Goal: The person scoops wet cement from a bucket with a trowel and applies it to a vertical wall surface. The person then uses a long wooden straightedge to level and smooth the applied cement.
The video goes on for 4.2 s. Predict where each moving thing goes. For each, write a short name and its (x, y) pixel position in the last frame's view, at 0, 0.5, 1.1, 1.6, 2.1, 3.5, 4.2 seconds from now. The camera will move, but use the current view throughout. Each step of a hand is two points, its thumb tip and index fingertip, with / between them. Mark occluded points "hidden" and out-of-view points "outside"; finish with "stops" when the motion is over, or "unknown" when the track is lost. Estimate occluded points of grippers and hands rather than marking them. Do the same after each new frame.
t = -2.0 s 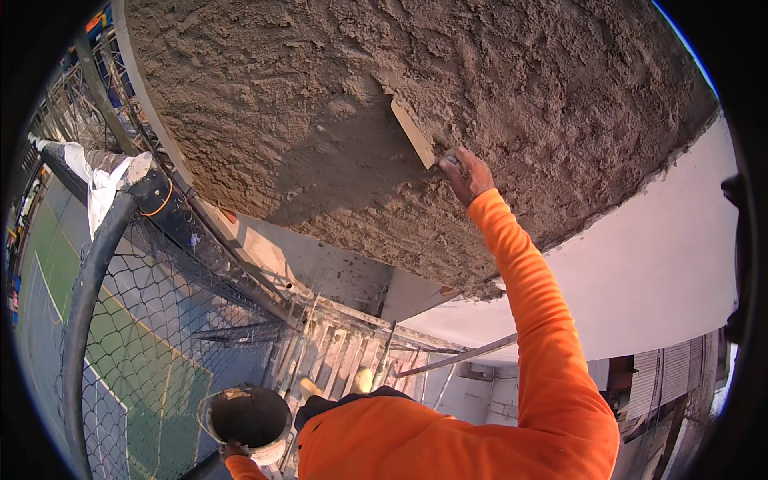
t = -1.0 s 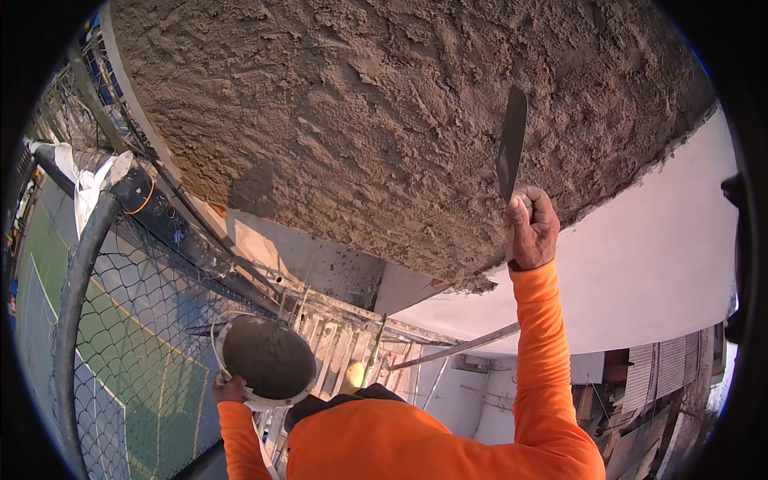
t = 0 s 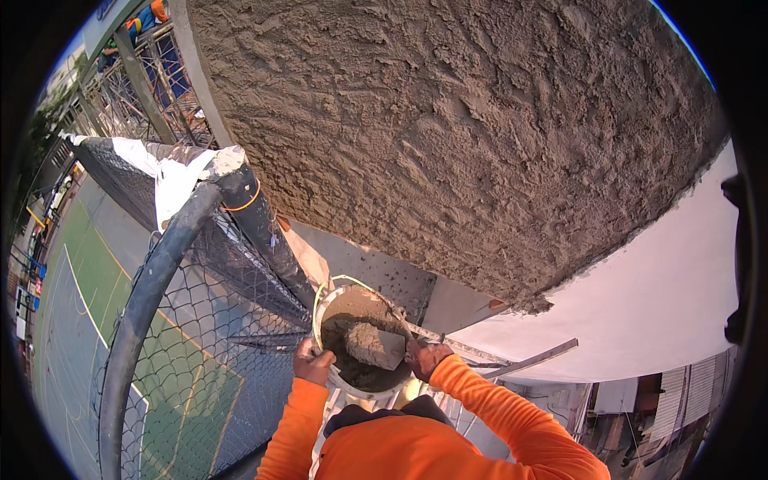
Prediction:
metal trowel with wooden handle: (382, 348) (342, 286) (406, 334) (367, 365) (352, 330) (504, 130) (567, 157)
white plastic cement bucket: (364, 340) (333, 356) (360, 346) (363, 353) (322, 374) (324, 380) (320, 380)
left hand: (329, 353)/(326, 345) (305, 378)/(300, 371) (332, 364)/(327, 359) (328, 360)/(326, 350) (295, 397)/(288, 394) (298, 402)/(292, 397) (290, 399)/(283, 399)
right hand: (409, 362)/(415, 348) (414, 252)/(408, 250) (442, 343)/(436, 331) (405, 380)/(401, 368) (408, 311)/(400, 301) (535, 149)/(542, 141) (563, 193)/(559, 194)

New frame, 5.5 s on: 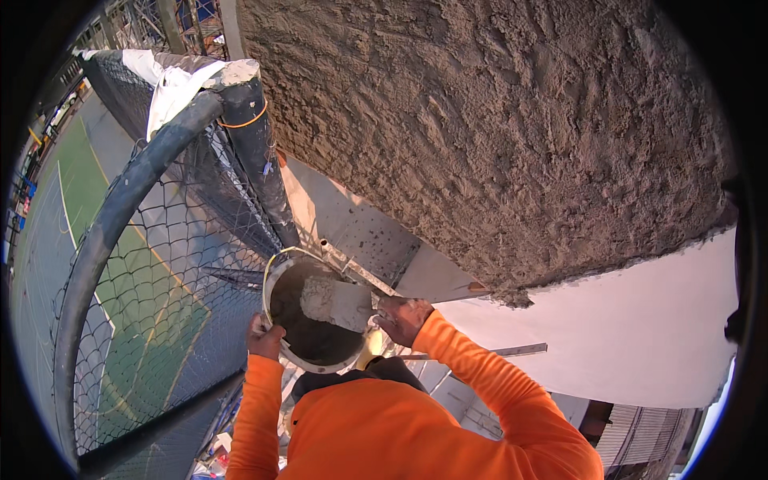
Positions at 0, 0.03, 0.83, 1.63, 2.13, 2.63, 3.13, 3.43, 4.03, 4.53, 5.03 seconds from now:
metal trowel with wooden handle: (344, 305) (342, 301) (373, 232) (308, 293) (322, 156) (362, 296) (335, 272) (344, 329) (329, 297) (301, 187) (368, 110)
white plastic cement bucket: (317, 312) (315, 313) (294, 328) (306, 303) (283, 315) (309, 295) (334, 302) (326, 308) (314, 299) (292, 305) (296, 309)
left hand: (281, 330)/(277, 320) (278, 332)/(273, 323) (266, 348)/(256, 348) (270, 319)/(263, 313) (254, 335)/(246, 330) (277, 316)/(271, 311) (299, 293)/(299, 280) (303, 301)/(297, 298) (275, 304)/(271, 294) (258, 322)/(253, 314) (264, 331)/(258, 329)
right hand: (379, 320)/(382, 304) (379, 317)/(383, 300) (399, 260)/(405, 252) (337, 314)/(345, 301) (374, 164)/(373, 180) (399, 310)/(394, 296) (355, 293)/(358, 284) (348, 340)/(353, 329) (361, 326)/(364, 310) (389, 201)/(381, 201) (391, 137)/(397, 130)

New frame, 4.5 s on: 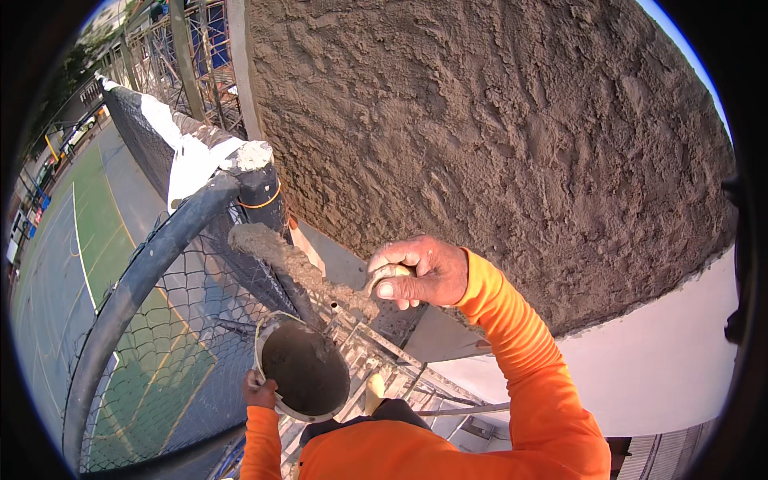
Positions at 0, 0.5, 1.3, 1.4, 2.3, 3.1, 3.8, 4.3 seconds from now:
metal trowel with wooden handle: (314, 278) (375, 187) (453, 135) (477, 138) (393, 116) (538, 175) (522, 159) (424, 212)
white plastic cement bucket: (304, 368) (307, 372) (309, 368) (310, 364) (293, 384) (314, 362) (301, 373) (311, 367)
left hand: (271, 382)/(266, 375) (276, 390)/(271, 388) (279, 383)/(274, 379) (280, 381)/(274, 377) (262, 399)/(254, 399) (280, 375)/(272, 374) (266, 387)/(258, 384) (276, 383)/(269, 382)
right hand: (392, 293)/(386, 291) (396, 214)/(402, 206) (481, 162)/(486, 156) (504, 164)/(513, 163) (414, 144)/(419, 139) (562, 206)/(568, 202) (527, 187)/(521, 194) (453, 227)/(459, 219)

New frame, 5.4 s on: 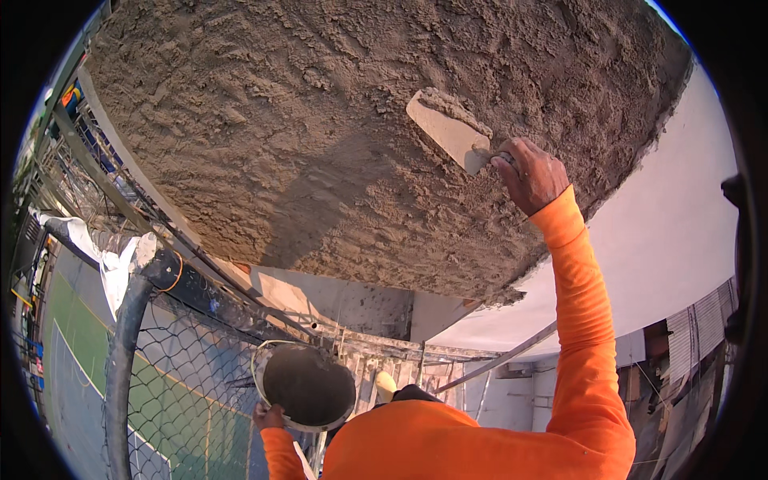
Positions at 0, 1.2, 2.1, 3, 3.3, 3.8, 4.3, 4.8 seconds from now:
metal trowel with wooden handle: (454, 134) (333, 365) (357, 356) (379, 374) (383, 376) (449, 323) (522, 181) (352, 367)
white plastic cement bucket: (306, 385) (341, 382) (393, 351) (394, 357) (380, 363) (329, 362) (296, 373) (307, 370)
left hand: (278, 407)/(270, 407) (307, 385)/(306, 376) (352, 357)/(354, 343) (355, 356)/(352, 353) (344, 359)/(339, 357) (301, 361)/(298, 352) (260, 376)/(253, 373) (276, 372)/(270, 369)
right hand: (498, 159)/(510, 155) (344, 381)/(346, 372) (374, 385)/(377, 382) (392, 398)/(393, 389) (390, 400)/(400, 408) (422, 377)/(413, 362) (475, 160)/(498, 169) (364, 410)/(373, 400)

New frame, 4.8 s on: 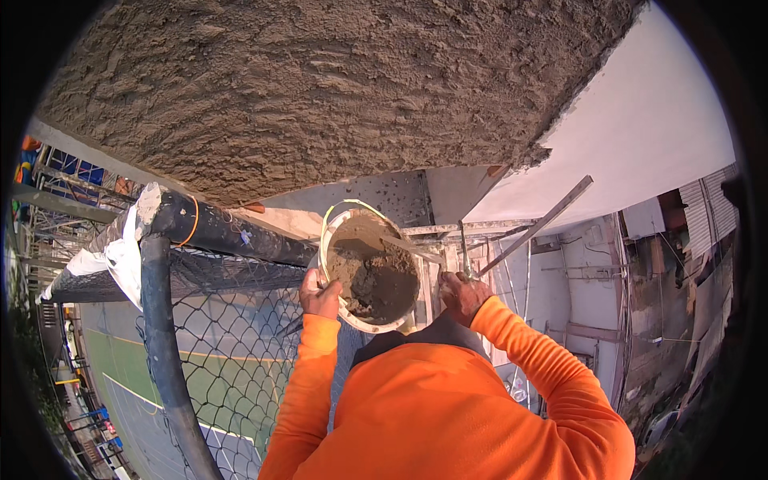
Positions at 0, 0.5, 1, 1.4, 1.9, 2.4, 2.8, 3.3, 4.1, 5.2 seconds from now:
metal trowel with wooden handle: (415, 251) (379, 297) (387, 263) (662, 154) (310, 212) (424, 96) (429, 29) outside outside (394, 246)
white plastic cement bucket: (371, 269) (399, 258) (390, 251) (356, 264) (335, 288) (335, 275) (331, 279) (337, 281) (356, 267) (370, 256)
left hand: (338, 285)/(330, 284) (365, 275)/(355, 276) (346, 261)/(336, 263) (325, 281)/(317, 275) (306, 308)/(298, 303) (309, 300)/(299, 296) (309, 314)/(301, 316) (317, 311)/(310, 320) (337, 293)/(329, 294) (349, 277)/(341, 282)
right hand: (443, 294)/(447, 280) (384, 301)/(389, 311) (412, 293)/(406, 308) (544, 127)/(573, 109) (335, 262)/(344, 233) (468, 126)/(474, 109) (474, 37)/(474, 24) outside (612, 11)/outside (416, 247)/(409, 241)

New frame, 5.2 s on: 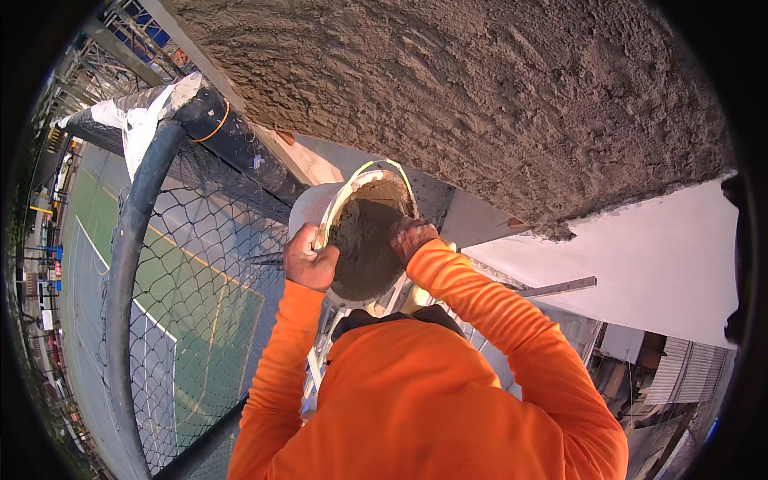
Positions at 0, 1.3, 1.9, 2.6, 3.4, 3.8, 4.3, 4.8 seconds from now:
metal trowel with wooden handle: (386, 240) outside outside outside (436, 264) (367, 259) (360, 271) (365, 267)
white plastic cement bucket: (358, 239) (320, 276) (300, 287) (324, 260) (363, 261) (358, 266) (336, 259) (340, 282)
left hand: (329, 247)/(319, 247) (285, 296)/(278, 294) (272, 316)/(263, 321) (290, 282)/(280, 285) (323, 272)/(318, 268) (329, 276)/(317, 276) (290, 282)/(283, 279) (300, 286)/(291, 286)
right hand: (405, 252)/(402, 243) (407, 48)/(403, 56) outside (602, 47)/(615, 38) (466, 283)/(468, 264) (382, 274)/(384, 264) (406, 294)/(408, 273) (511, 229)/(490, 193)

